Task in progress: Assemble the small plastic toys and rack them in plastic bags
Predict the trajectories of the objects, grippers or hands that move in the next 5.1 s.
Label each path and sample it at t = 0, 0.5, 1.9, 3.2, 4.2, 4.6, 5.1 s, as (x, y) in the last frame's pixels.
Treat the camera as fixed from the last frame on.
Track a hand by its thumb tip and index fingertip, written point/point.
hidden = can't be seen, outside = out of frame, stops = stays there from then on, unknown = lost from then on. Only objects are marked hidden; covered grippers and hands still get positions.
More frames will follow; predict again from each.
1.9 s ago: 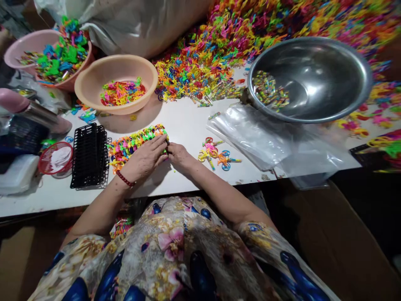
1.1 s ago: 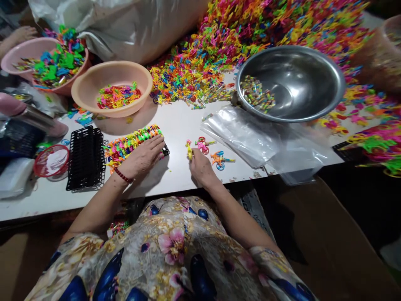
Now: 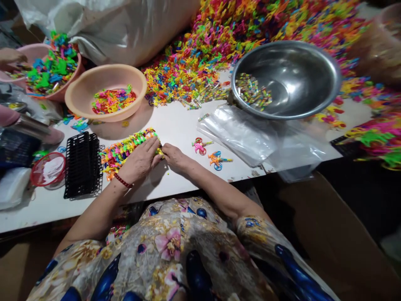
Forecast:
black rack filled with colorful toys: (130, 152) (128, 154) (132, 154) (156, 145) stops
left hand: (161, 157)/(162, 141) (162, 161)/(169, 148) (163, 161)/(167, 143) (133, 169)/(133, 163) (140, 174)/(144, 176) (140, 174)/(144, 174) (137, 174)/(139, 172)
right hand: (160, 154)/(158, 157) (225, 163)/(220, 159) unknown

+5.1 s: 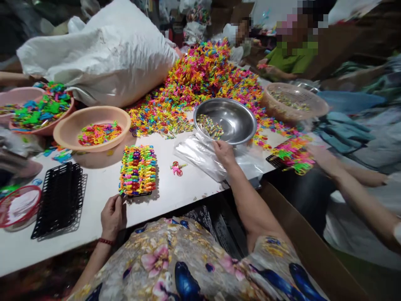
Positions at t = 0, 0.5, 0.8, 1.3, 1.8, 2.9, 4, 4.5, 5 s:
black rack filled with colorful toys: (138, 171) (137, 170) (137, 171) (137, 171) (137, 171) (137, 171) (137, 171) (136, 170) (140, 182)
clear plastic bag: (202, 153) (219, 113) (160, 162) (171, 185) (176, 191) (183, 188) (142, 134) (137, 140) (138, 148)
left hand: (120, 198)/(122, 197) (142, 197)/(147, 193) (158, 185)/(169, 179) (161, 182)/(160, 186) (164, 181)/(163, 190) (174, 189)/(178, 177) (121, 130)/(120, 130) (127, 145)/(126, 150) (118, 157)/(127, 160)
right hand: (213, 142)/(212, 148) (222, 116)/(218, 123) (162, 189)/(153, 185) (182, 188)/(188, 171) (189, 181)/(188, 185) (175, 197)/(175, 204) (158, 129)/(163, 130) unknown

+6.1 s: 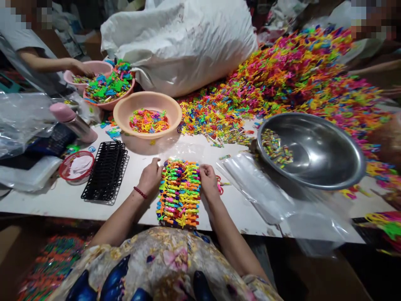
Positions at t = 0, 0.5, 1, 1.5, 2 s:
black rack filled with colorful toys: (180, 193) (178, 197) (181, 198) (165, 217) hidden
clear plastic bag: (184, 156) (185, 165) (183, 188) (165, 212) outside
left hand: (162, 166)/(162, 167) (161, 180)/(160, 186) (152, 216)/(150, 222) (133, 257)/(128, 268) unknown

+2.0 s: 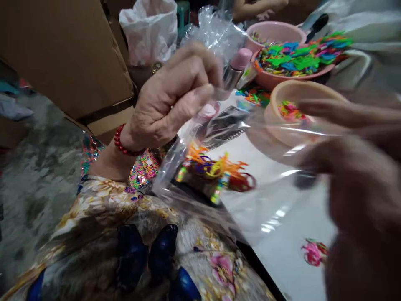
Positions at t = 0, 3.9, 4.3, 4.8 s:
pink toy bicycle with red wheels: (315, 253) (332, 248) (300, 238) (289, 224)
black slotted plastic rack: (224, 125) hidden (280, 212) (286, 213)
right hand: (284, 156)/(270, 181) (337, 262)/(326, 253) (295, 234)/(287, 232) (280, 218)/(272, 215)

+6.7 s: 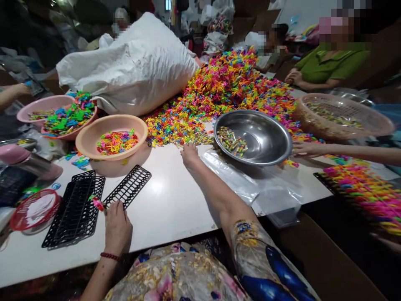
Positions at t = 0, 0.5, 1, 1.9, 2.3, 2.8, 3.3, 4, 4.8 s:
bunch of small candy tubes: hidden hidden (176, 118) (182, 148) (189, 203) (191, 203) (191, 207) (192, 209) (190, 206)
left hand: (128, 211)/(128, 199) (176, 170)/(175, 167) (170, 163)/(170, 161) (153, 157)/(153, 158) (153, 157)/(152, 156) (152, 165)/(153, 163) (155, 172)/(155, 169) (162, 168)/(160, 172) (158, 176)/(156, 172)
right hand: (181, 151)/(181, 148) (183, 150)/(181, 147) (173, 120)/(175, 121) (175, 146)/(174, 147) (182, 202)/(183, 203) (186, 204)/(183, 200) (186, 206)/(183, 205) (188, 207)/(186, 210) (185, 206)/(184, 206)

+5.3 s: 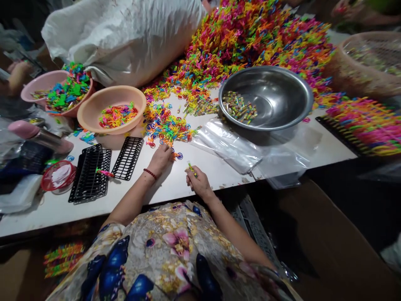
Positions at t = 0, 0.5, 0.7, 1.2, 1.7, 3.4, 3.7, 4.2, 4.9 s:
bunch of small candy tubes: (192, 171) (194, 170) (198, 167) (191, 167) (190, 169) hidden (185, 176) stops
handful of colorful toy bicycles: (172, 153) (174, 159) (166, 147) (169, 161) (172, 163) (172, 169) stops
left hand: (173, 158)/(175, 155) (172, 161)/(177, 159) (171, 150)/(171, 146) (167, 147)/(165, 151) (172, 160)/(171, 159) (174, 169)/(172, 169) (175, 170)/(172, 170) (175, 171)/(173, 169) (174, 173)/(173, 170)
right hand: (187, 169)/(187, 174) (189, 168)/(189, 172) (194, 166)/(190, 168) (188, 165)/(186, 165) (185, 169)/(185, 171) unknown

